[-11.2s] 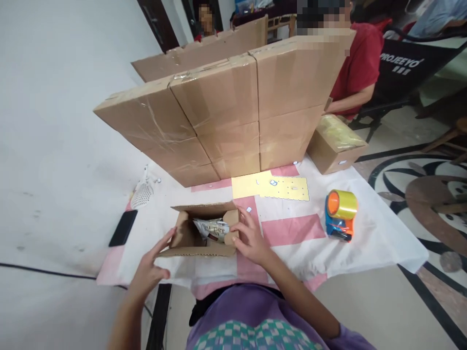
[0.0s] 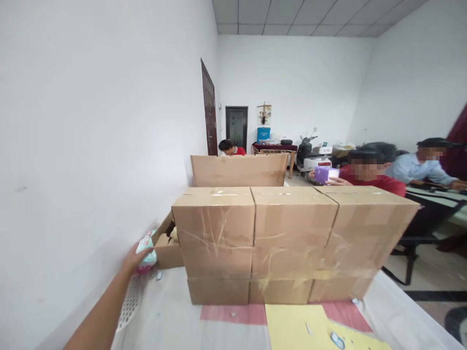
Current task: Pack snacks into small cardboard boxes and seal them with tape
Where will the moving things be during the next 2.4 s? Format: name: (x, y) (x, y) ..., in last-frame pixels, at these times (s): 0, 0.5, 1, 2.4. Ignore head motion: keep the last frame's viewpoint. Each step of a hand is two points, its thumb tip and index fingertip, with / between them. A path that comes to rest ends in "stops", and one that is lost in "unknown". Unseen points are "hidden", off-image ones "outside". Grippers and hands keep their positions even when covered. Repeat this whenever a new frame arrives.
pink and light blue snack bag: (146, 251) outside hidden (128, 333)
left hand: (153, 245)/(147, 242) outside/(106, 333) unknown

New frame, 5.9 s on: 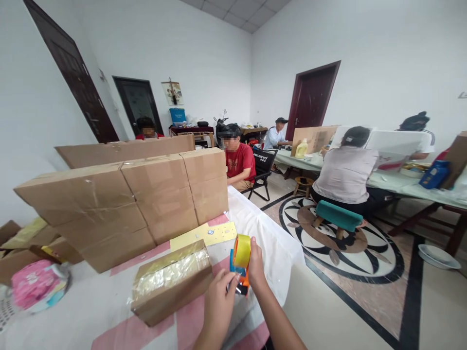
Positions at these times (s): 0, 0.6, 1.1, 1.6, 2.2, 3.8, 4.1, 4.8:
small cardboard box with taped flaps: (172, 282) (172, 282) (172, 282) (172, 282) (172, 282) (174, 272) (174, 274) (174, 276)
orange and blue tape dispenser: (241, 262) (237, 251) (247, 247) (255, 243) (254, 239) stops
strip of clear tape: hidden (232, 299) hidden hidden (187, 275) (174, 264) stops
left hand: (237, 273)/(240, 283) (229, 287)/(233, 300) unknown
right hand: (250, 235)/(245, 248) (244, 227)/(241, 233) unknown

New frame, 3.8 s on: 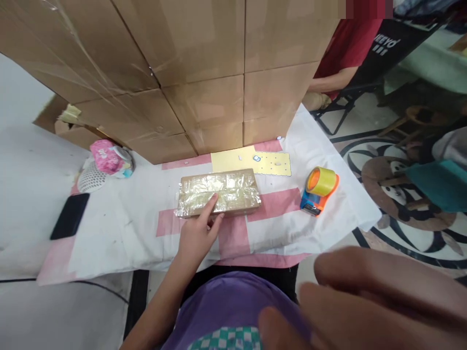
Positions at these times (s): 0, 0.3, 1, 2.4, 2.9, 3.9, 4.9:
small white and blue sticker: hidden hidden hidden (270, 155) (266, 144) (269, 162) (259, 192)
left hand: (221, 217)/(215, 197) (220, 218)/(215, 198) (222, 218)/(215, 199) (268, 158)/(265, 158) (267, 145)/(262, 155) (265, 161)/(271, 164) (234, 180)/(230, 175)

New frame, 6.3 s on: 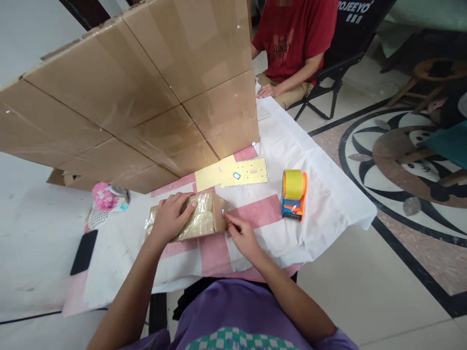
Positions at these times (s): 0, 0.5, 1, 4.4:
left hand: (194, 202)/(196, 197) (194, 202)/(195, 196) (194, 202)/(196, 197) outside
right hand: (227, 225)/(219, 214) (227, 227)/(220, 211) (225, 233)/(222, 211) (186, 228)/(189, 211)

